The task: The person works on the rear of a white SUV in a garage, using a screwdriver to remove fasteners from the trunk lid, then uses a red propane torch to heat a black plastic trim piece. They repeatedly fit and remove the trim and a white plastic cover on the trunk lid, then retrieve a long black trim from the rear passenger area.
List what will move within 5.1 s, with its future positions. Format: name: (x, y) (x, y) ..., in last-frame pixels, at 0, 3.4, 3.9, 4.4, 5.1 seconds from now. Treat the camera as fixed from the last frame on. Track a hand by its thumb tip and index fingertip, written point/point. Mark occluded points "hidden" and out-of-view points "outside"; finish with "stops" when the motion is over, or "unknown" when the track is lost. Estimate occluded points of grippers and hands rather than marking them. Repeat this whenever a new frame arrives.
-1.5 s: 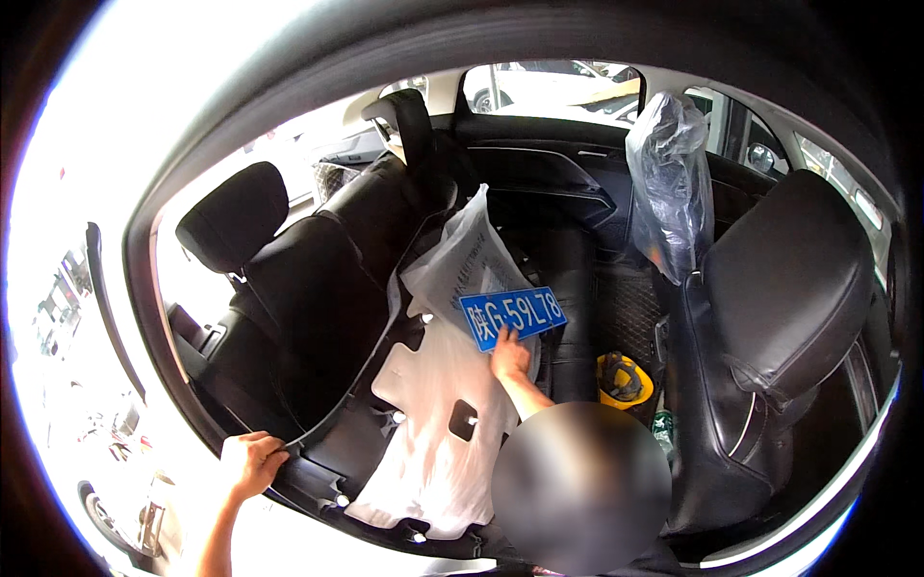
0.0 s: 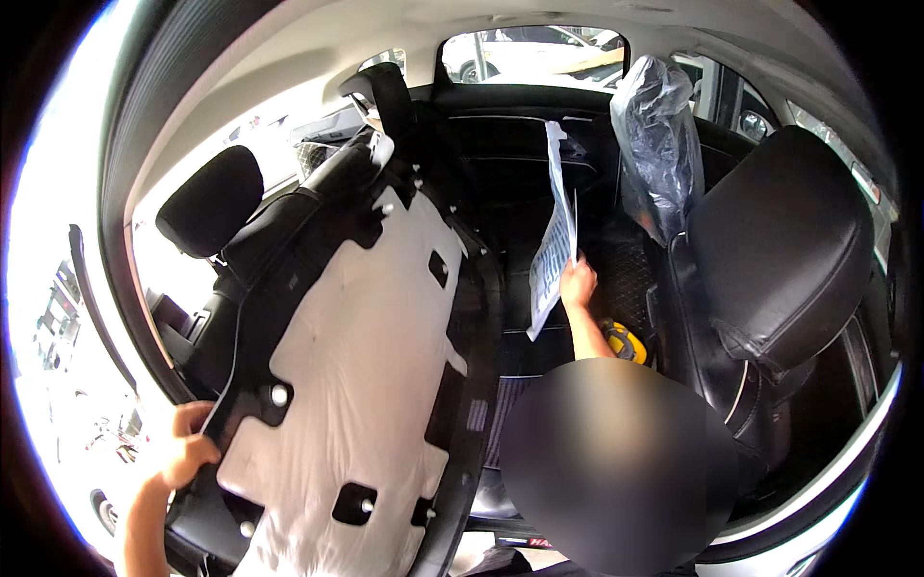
long black trim panel with white padding: (346, 368) (185, 512) (174, 493) (160, 485) (130, 452)
blue license plate with plastic bag: (554, 248) (298, 420) hidden hidden hidden
white SUV rear passenger door: hidden hidden outside (126, 439) hidden
left hand: (222, 444)/(231, 407) (168, 499)/(175, 489) (156, 482)/(161, 472) (143, 478)/(146, 469) (119, 451)/(120, 445)

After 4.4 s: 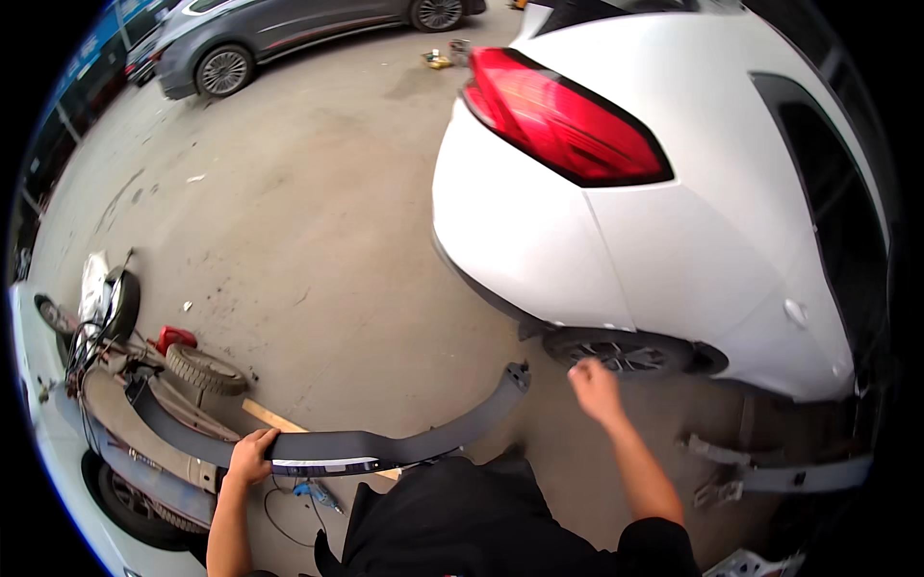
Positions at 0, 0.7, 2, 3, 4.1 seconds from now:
long black trim panel with white padding: (332, 454) (206, 401) (260, 131) (368, 28) (369, 34)
left hand: (270, 458)/(278, 431) (173, 408)/(170, 391) (232, 137)/(225, 140) (327, 15)/(338, 10) (351, 28)/(356, 26)
right hand: (570, 373)/(578, 369) (346, 208)/(340, 219) (351, 147)/(361, 164) (411, 70)/(417, 79) (413, 43)/(415, 46)

